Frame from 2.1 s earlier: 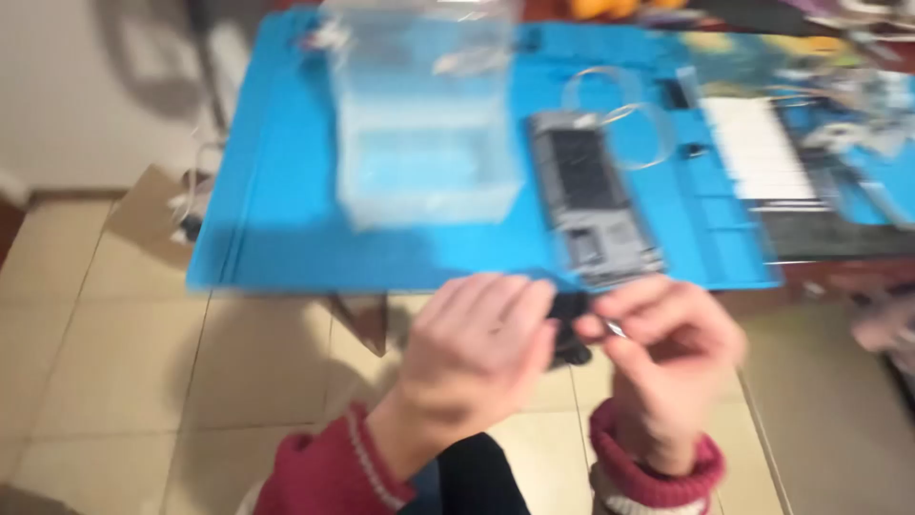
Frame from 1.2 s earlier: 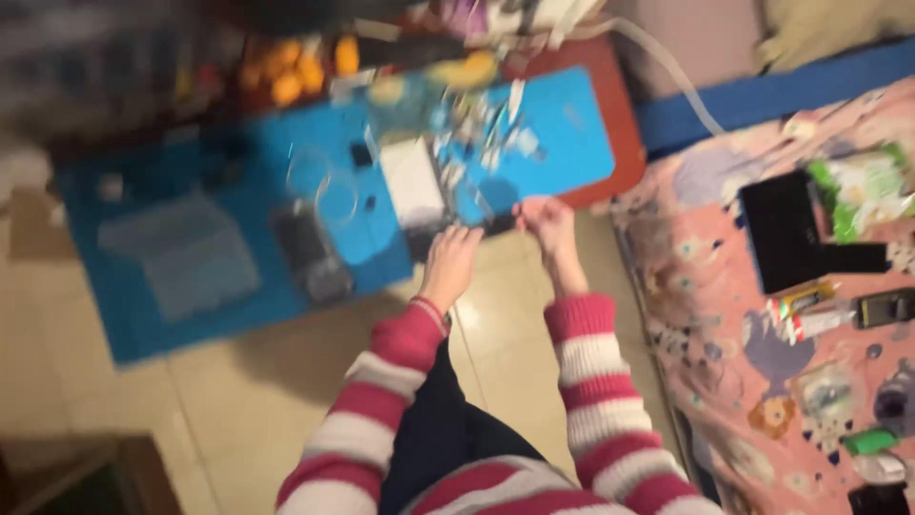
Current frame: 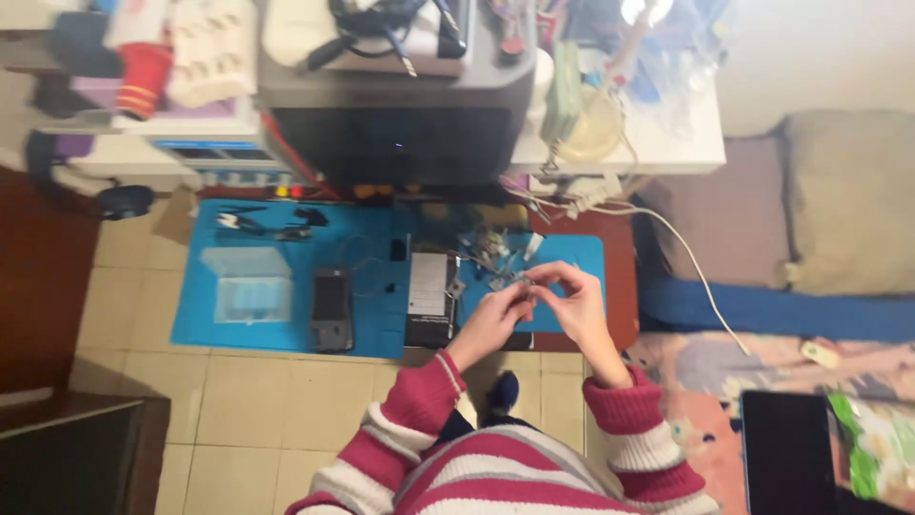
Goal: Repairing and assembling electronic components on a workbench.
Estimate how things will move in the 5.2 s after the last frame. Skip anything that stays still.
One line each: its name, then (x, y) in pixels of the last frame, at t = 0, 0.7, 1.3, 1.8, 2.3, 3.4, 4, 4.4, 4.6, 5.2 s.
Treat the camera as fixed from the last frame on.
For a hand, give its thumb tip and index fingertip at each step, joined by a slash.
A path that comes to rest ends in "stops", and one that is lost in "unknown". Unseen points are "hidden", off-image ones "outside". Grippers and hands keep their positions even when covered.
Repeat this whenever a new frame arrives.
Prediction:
metal precision screwdriver: (518, 290) (531, 282) (538, 284) (547, 290) (544, 286) (531, 284) (526, 299) (521, 310) (523, 259) (524, 266)
left hand: (528, 301)/(532, 294) (538, 288)/(535, 290) (543, 290)/(542, 288) (553, 292)/(551, 287) (553, 291)/(543, 293) (548, 278)/(533, 295) (543, 294)/(527, 309) (537, 291)/(526, 299) (538, 261)/(527, 275) (517, 244)/(523, 248)
right hand: (531, 288)/(532, 274) (545, 285)/(549, 278) (552, 283)/(559, 275) (564, 284)/(571, 292) (558, 294)/(567, 286) (647, 185)/(624, 154) (684, 164)/(643, 144) (856, 114)/(727, 76) (844, 151)/(716, 118) (543, 256)/(530, 241)

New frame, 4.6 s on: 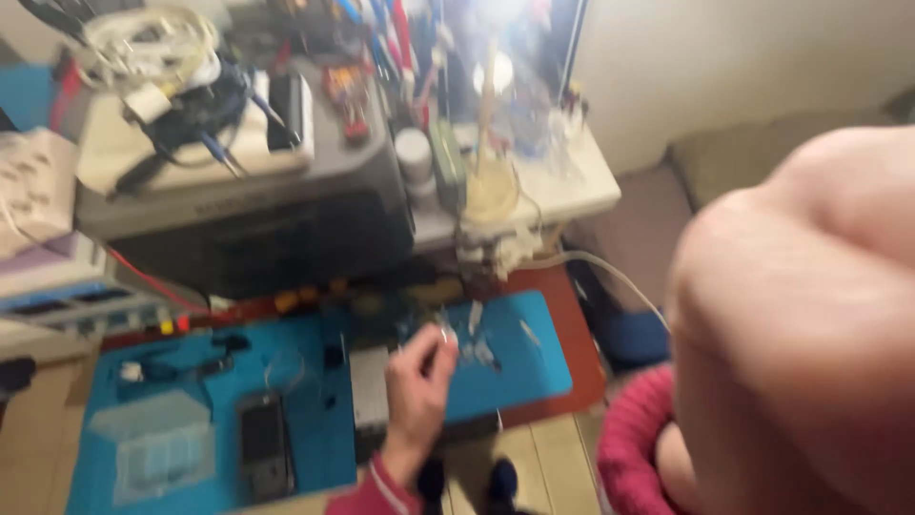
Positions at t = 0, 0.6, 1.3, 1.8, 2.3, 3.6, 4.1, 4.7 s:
metal precision screwdriver: (436, 348) (441, 355) (447, 364) (460, 357) (455, 356) (465, 351) stops
left hand: (452, 347)/(446, 365) (436, 330)/(446, 332) (447, 367)/(443, 367) (459, 359)/(453, 356) (453, 361)/(448, 357) (462, 358)/(458, 351) (464, 362)/(459, 358) (463, 353)/(459, 345)
right hand: (621, 156)/(489, 153) (451, 341)/(431, 328) (468, 359)/(450, 347) (478, 350)/(468, 341) (472, 354)/(458, 347) (481, 348)/(471, 336) (475, 338)/(480, 354) (490, 322)/(476, 336)

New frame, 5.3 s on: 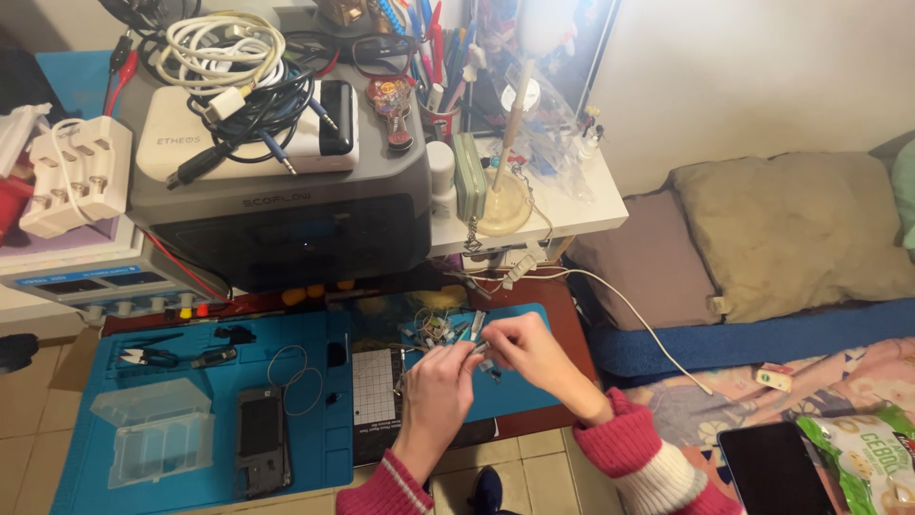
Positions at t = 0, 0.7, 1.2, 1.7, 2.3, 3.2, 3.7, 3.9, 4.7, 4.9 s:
metal precision screwdriver: (478, 349) (475, 346) (476, 348) (478, 349) (477, 351) (477, 342) (469, 347) (462, 356) (481, 428) (455, 435)
left hand: (475, 355)/(471, 349) (474, 350)/(468, 347) (475, 355)/(470, 349) (478, 356)/(473, 350) (479, 358)/(474, 354) (490, 353)/(488, 359) (445, 321)/(475, 325) (447, 324)/(457, 322) (413, 427)/(426, 433) (402, 464)/(413, 470)
right hand: (490, 333)/(491, 348) (497, 343)/(497, 340) (491, 338)/(486, 330) (491, 344)/(488, 338) (490, 353)/(482, 343) (523, 318)/(500, 347) (468, 370)/(465, 376) (464, 376)/(463, 383) (473, 449)/(470, 451) (448, 461)/(447, 458)

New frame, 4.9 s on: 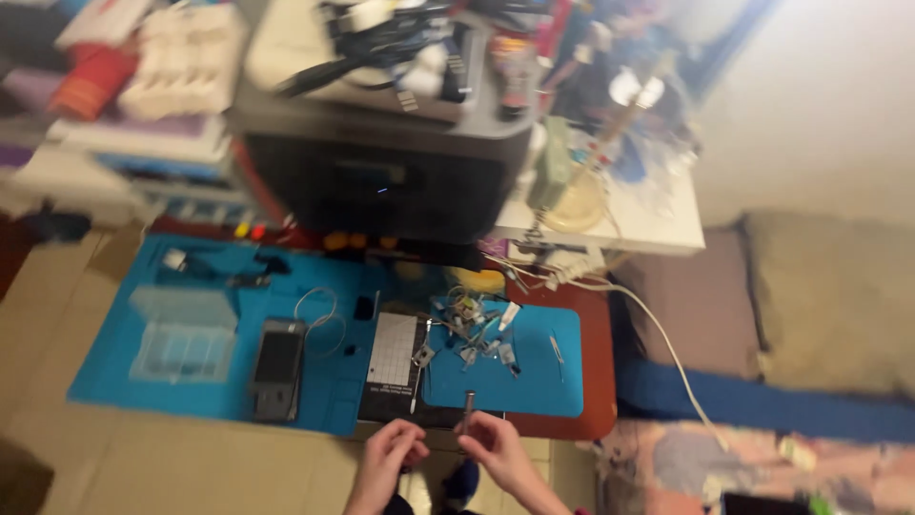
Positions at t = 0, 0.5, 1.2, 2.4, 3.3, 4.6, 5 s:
clear plastic box with hinged lid: (186, 335) (186, 335) (186, 335) (387, 391) (214, 324) (206, 322) (206, 322)
gray phone inner cover with black panel: (277, 370) (277, 370) (277, 370) (275, 361) (64, 402) (256, 388) outside
opened phone body with exposed internals: hidden hidden hidden hidden (286, 355) (329, 413) outside
metal precision screwdriver: (469, 415) (376, 401) (306, 283) stops
left hand: (411, 428)/(421, 437) (295, 437)/(311, 442) (159, 405)/(168, 407) (277, 369)/(255, 349) (67, 422)/(58, 414) (250, 388)/(257, 378) (369, 472)/(377, 458)
right hand: (458, 439)/(458, 436) (357, 417)/(360, 415) (294, 288)/(294, 279) (404, 429)/(419, 411) (252, 350)/(261, 331) (327, 425)/(344, 404) outside

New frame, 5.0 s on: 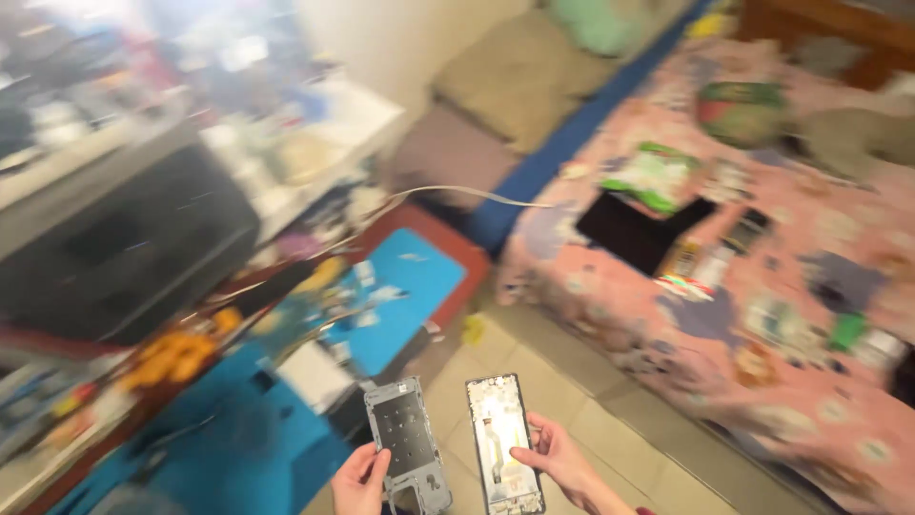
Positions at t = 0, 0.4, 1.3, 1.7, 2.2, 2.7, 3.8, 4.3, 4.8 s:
gray phone inner cover with black panel: (407, 446) (576, 404) (826, 238) (810, 231) (787, 250) (835, 216) (847, 245) hidden hidden
opened phone body with exposed internals: (503, 445) (677, 461) (836, 309) (801, 291) (787, 282) (804, 266) hidden hidden hidden
left hand: (385, 452)/(381, 440) (528, 397)/(527, 387) (770, 246)/(765, 247) (757, 245)/(754, 246) (737, 263)/(728, 261) (779, 222)/(775, 216) (438, 392)/(440, 385) (395, 408)/(399, 401) (370, 414)/(374, 410)
right hand: (508, 450)/(502, 423) (691, 466)/(676, 445) (862, 314)/(850, 308) (818, 301)/(816, 297) (800, 290)/(802, 289) (777, 272)/(781, 270) (537, 351)/(522, 347) (486, 313)/(476, 312) (443, 285)/(438, 292)

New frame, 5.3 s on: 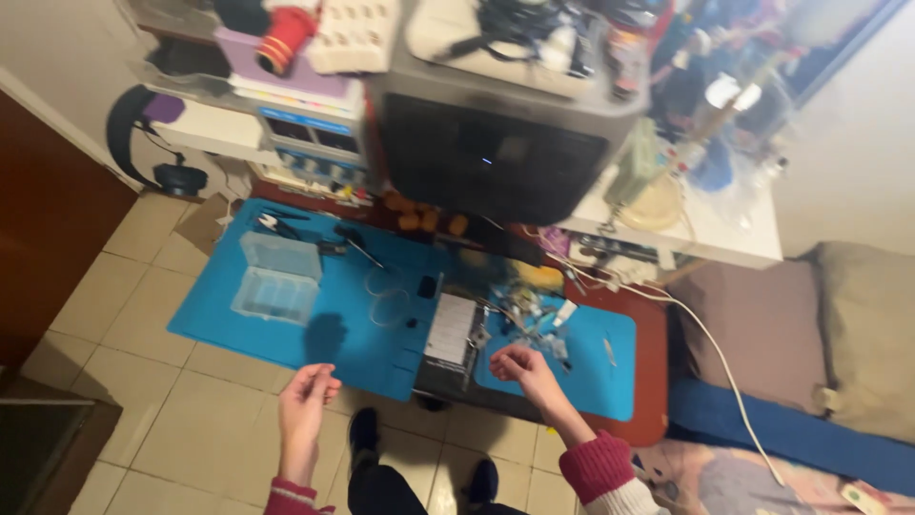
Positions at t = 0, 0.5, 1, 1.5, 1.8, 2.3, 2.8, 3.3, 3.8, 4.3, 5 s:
clear plastic box with hinged lid: (279, 279) (279, 279) (307, 298) stops
thin white wire loops: (387, 296) (387, 296) (387, 296) (384, 288) (378, 286) (356, 298) (247, 305) (240, 298) (241, 282) stops
left hand: (324, 371)/(333, 368) (232, 299)/(225, 290) (270, 314)/(274, 309) (256, 300)/(254, 295) (252, 300)/(250, 291) (322, 294)/(325, 257) (239, 316)/(243, 315) (229, 298)/(230, 298) (204, 274)/(204, 270) (354, 318)/(356, 317) (421, 331)/(421, 331)
right hand: (502, 355)/(493, 361) (328, 319)/(330, 323) (333, 329)/(341, 326) (393, 301)/(387, 286) (389, 295)/(386, 282) (359, 292)/(359, 290) (245, 284)/(248, 275) (255, 283)/(255, 272) (239, 300)/(242, 288) (419, 338)/(420, 335) (509, 312)/(513, 303)

